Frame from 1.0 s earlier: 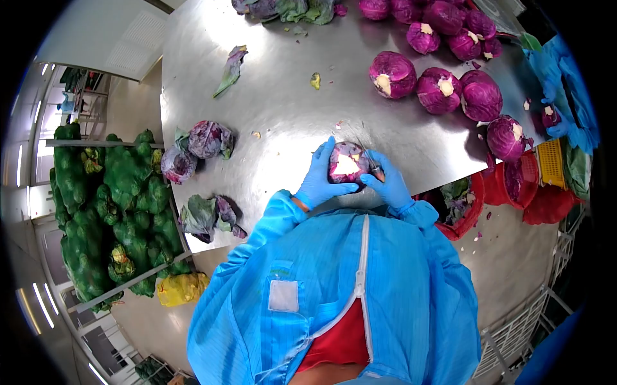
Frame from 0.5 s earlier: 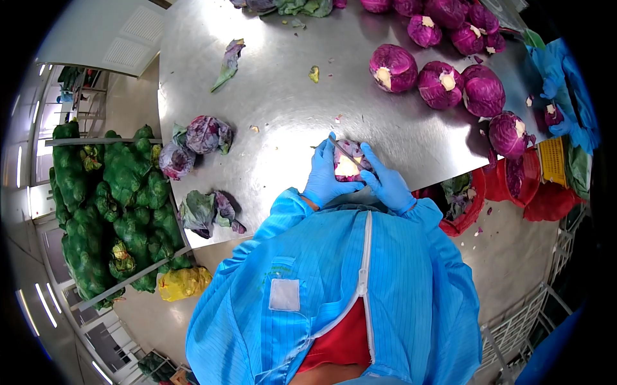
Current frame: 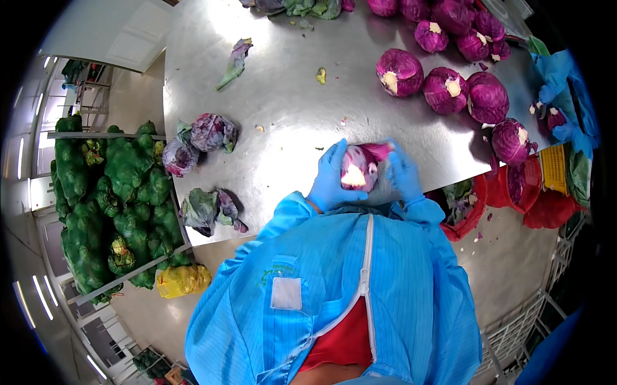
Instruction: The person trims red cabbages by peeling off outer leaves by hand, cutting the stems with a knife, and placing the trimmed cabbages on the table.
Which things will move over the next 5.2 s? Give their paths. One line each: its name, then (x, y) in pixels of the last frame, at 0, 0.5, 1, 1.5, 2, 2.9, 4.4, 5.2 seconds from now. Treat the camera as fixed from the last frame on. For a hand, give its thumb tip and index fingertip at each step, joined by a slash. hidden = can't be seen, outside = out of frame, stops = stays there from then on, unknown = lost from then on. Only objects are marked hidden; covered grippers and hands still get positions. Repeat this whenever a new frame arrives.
red cabbage: (357, 168) (351, 167) (347, 175) (363, 174) (360, 173) (353, 184) (344, 178) (342, 177)
small knife: (381, 160) (405, 160) (452, 174) hidden hidden (437, 148) (466, 177) (358, 150)
large purple cabbage leaf: (377, 151) (389, 172) (446, 192) (452, 205) (452, 205) hidden hidden hidden
small purple leaf piece: hidden hidden hidden hidden hidden (429, 149) (453, 171) (453, 171)
left hand: (364, 196)/(342, 141) (358, 193)/(330, 140) (355, 182)/(344, 150) (375, 191)/(372, 158) (372, 190)/(358, 152) (359, 213)/(338, 158) (343, 173)/(328, 152) (344, 170)/(335, 149)
right hand: (391, 155)/(390, 144) (392, 167)/(410, 139) (445, 192)/(462, 177) (375, 189)/(375, 183) (374, 191)/(375, 189) (436, 165)/(446, 150) (451, 196)/(459, 189) (362, 191)/(365, 165)

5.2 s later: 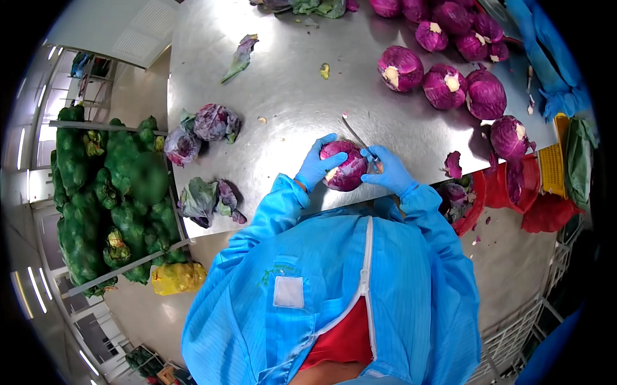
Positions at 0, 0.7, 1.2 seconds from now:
small knife: (360, 140) (378, 165) (379, 162)

